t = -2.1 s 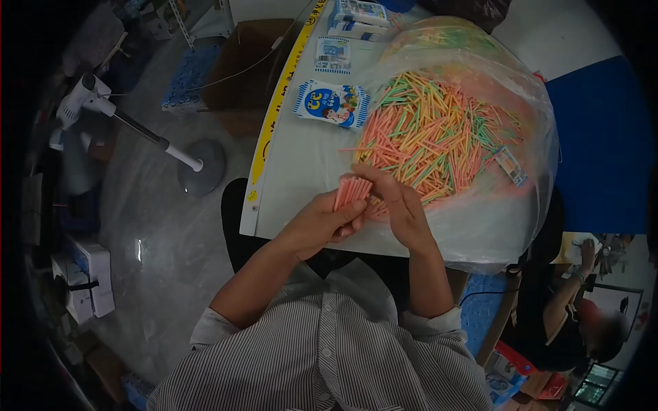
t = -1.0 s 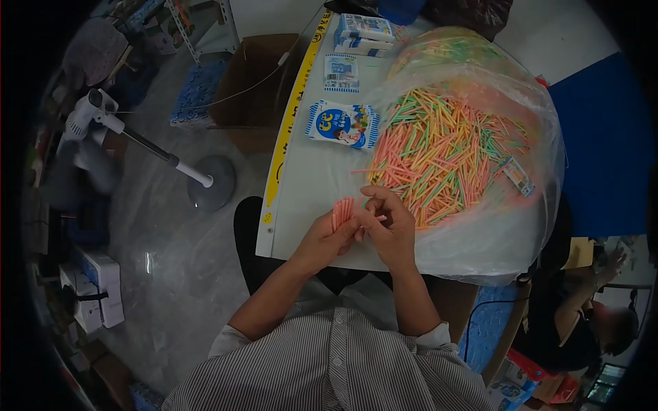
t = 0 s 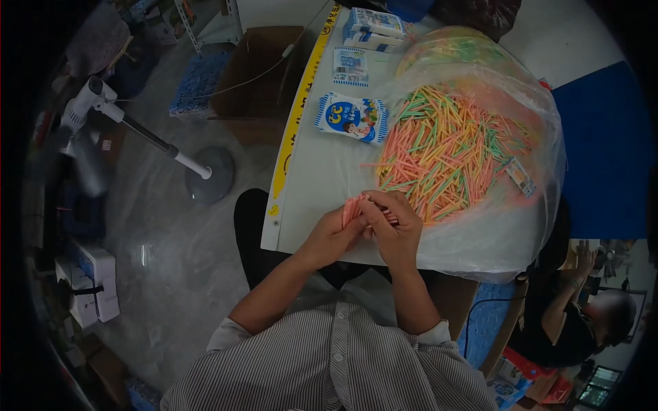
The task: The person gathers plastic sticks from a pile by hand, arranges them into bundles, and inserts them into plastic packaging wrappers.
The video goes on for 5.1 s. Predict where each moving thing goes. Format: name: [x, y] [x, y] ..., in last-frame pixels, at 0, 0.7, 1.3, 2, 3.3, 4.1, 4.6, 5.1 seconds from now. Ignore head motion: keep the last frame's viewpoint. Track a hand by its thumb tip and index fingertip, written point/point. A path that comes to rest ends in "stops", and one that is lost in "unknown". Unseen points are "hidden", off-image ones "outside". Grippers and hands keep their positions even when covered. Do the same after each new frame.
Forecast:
bundle of pink plastic sticks: [355, 210] [354, 214] [352, 217] [351, 217] [353, 220] [351, 250] [323, 209] [383, 226]
left hand: [366, 215]/[368, 228] [364, 217]/[367, 229] [366, 221]/[366, 234] [365, 221]/[369, 231] [364, 222]/[370, 237] [368, 246]/[365, 260] [339, 201]/[354, 201] [374, 252]/[374, 261]
right hand: [367, 206]/[364, 198] [368, 208]/[365, 195] [371, 207]/[366, 193] [370, 211]/[370, 200] [365, 214]/[362, 204] [355, 223]/[334, 230] [388, 211]/[353, 183] [369, 230]/[350, 236]

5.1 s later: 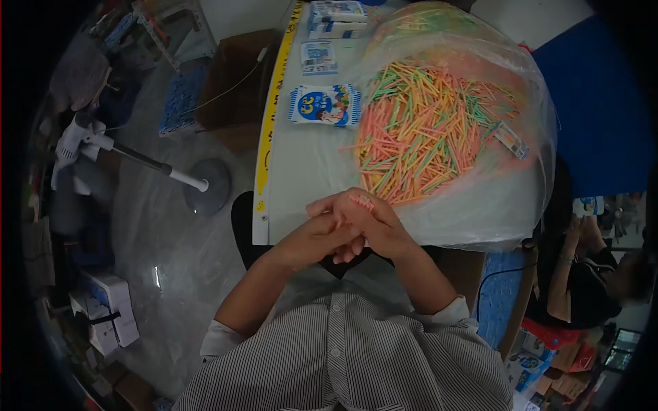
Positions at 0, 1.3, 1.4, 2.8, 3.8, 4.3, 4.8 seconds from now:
bundle of pink plastic sticks: [361, 203] [416, 192] [414, 194] [366, 207] [359, 205] hidden hidden
blue and white plastic wrapper: [325, 106] [356, 185] [369, 180] [325, 189] [334, 185] [320, 181] [344, 188]
left hand: [357, 231]/[360, 241] [361, 175]/[356, 159] [356, 183]/[350, 159] [323, 210]/[310, 181] [324, 196]/[325, 181] [349, 200]/[347, 188] [335, 188]/[332, 191]
right hand: [345, 207]/[328, 217] [392, 188]/[393, 175] [383, 192]/[386, 184] [334, 219]/[350, 216] [350, 218]/[367, 183] [370, 219]/[361, 184] [338, 212]/[322, 159]

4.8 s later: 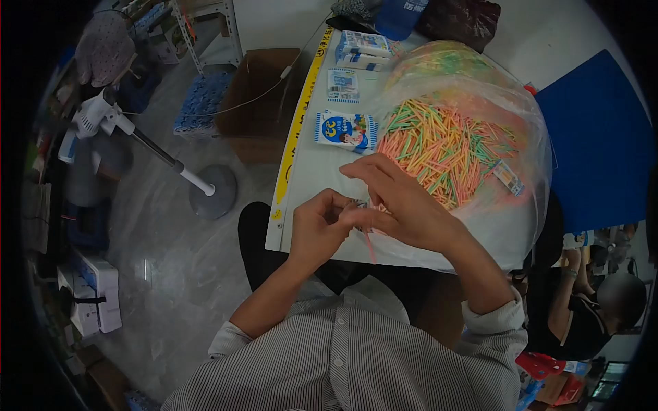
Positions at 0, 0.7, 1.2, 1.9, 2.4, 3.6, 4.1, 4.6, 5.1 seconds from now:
bundle of pink plastic sticks: hidden [334, 182] [366, 212] [489, 197] [498, 182] [487, 175] hidden hidden hidden
blue and white plastic wrapper: [358, 207] [332, 186] [371, 207] [496, 198] [503, 180] [503, 180] [503, 180] [503, 180] hidden
left hand: [353, 204]/[350, 206] [318, 177]/[319, 183] [349, 206]/[343, 194] [353, 214]/[354, 204] [354, 215]/[353, 210] [192, 259]/[196, 253] [197, 347]/[198, 343] [225, 323]/[230, 320] [246, 302]/[249, 299]
right hand: [357, 224]/[348, 177] [369, 266]/[368, 259] [386, 224]/[388, 212] [511, 197]/[512, 190] [514, 188]/[518, 191] [331, 321]/[324, 325] [326, 353]/[322, 351] [307, 297]/[303, 297] [308, 266]/[303, 265]

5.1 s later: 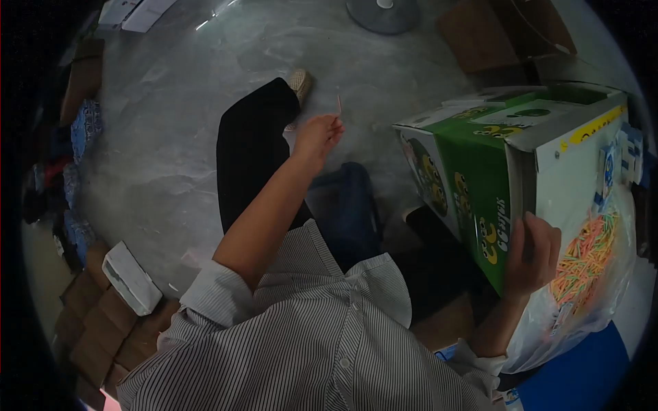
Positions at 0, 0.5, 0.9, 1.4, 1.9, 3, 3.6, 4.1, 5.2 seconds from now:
single pink plastic stick: [339, 105] [339, 105] [339, 105] [339, 105] [351, 121] hidden hidden hidden hidden
left hand: [331, 120]/[337, 120] [332, 136]/[334, 138] [334, 123]/[335, 127] unknown
right hand: [519, 220]/[527, 218] [537, 230]/[543, 227] [528, 213]/[534, 209] unknown

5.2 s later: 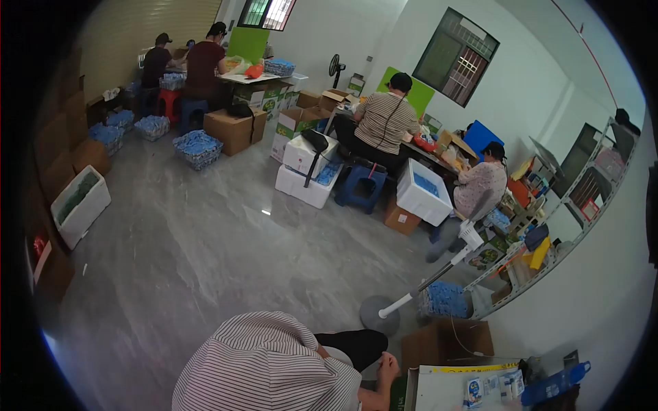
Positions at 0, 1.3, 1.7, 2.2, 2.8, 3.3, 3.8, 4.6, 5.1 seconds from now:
bundle of pink and yellow plastic sticks: hidden hidden hidden hidden outside outside [454, 385] [464, 389] [461, 396]
left hand: outside outside outside outside outside outside [462, 384]/[462, 388] [470, 387]/[470, 391] [465, 397]/[464, 401]
right hand: [386, 354]/[381, 354] outside outside outside outside outside [461, 407]/[462, 408] [463, 404]/[464, 404] [448, 407]/[454, 406]

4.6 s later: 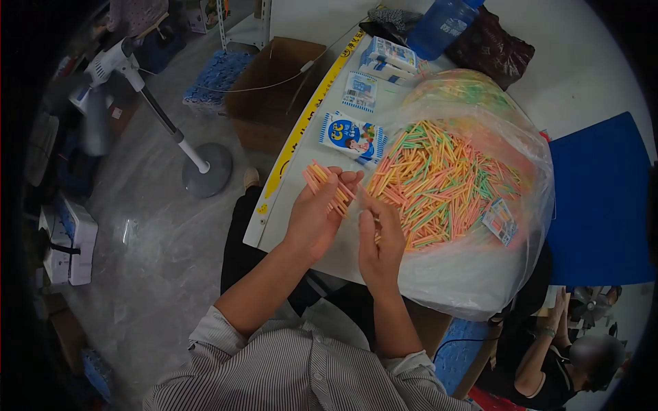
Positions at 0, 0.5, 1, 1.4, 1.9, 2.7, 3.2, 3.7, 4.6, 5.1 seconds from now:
bundle of pink and yellow plastic sticks: [329, 188] [340, 197] [341, 228] [323, 212] [344, 217] [350, 208] [347, 206] [350, 210] [349, 216] [350, 221]
left hand: [332, 176]/[343, 173] [346, 193]/[357, 191] [352, 233]/[363, 233] [336, 210]/[346, 210] [358, 217]/[366, 217] [360, 215]/[363, 219] [357, 214]/[360, 219] [361, 219]/[362, 225] [362, 220]/[362, 231] [366, 225]/[367, 234]
right hand: [360, 214]/[360, 211] [348, 233]/[352, 227] [382, 201]/[378, 194] [375, 181]/[374, 180] [367, 206]/[365, 199] [368, 204]/[368, 196] [373, 201]/[370, 193] [372, 203]/[368, 201] [366, 210]/[365, 207] [360, 219]/[357, 211]

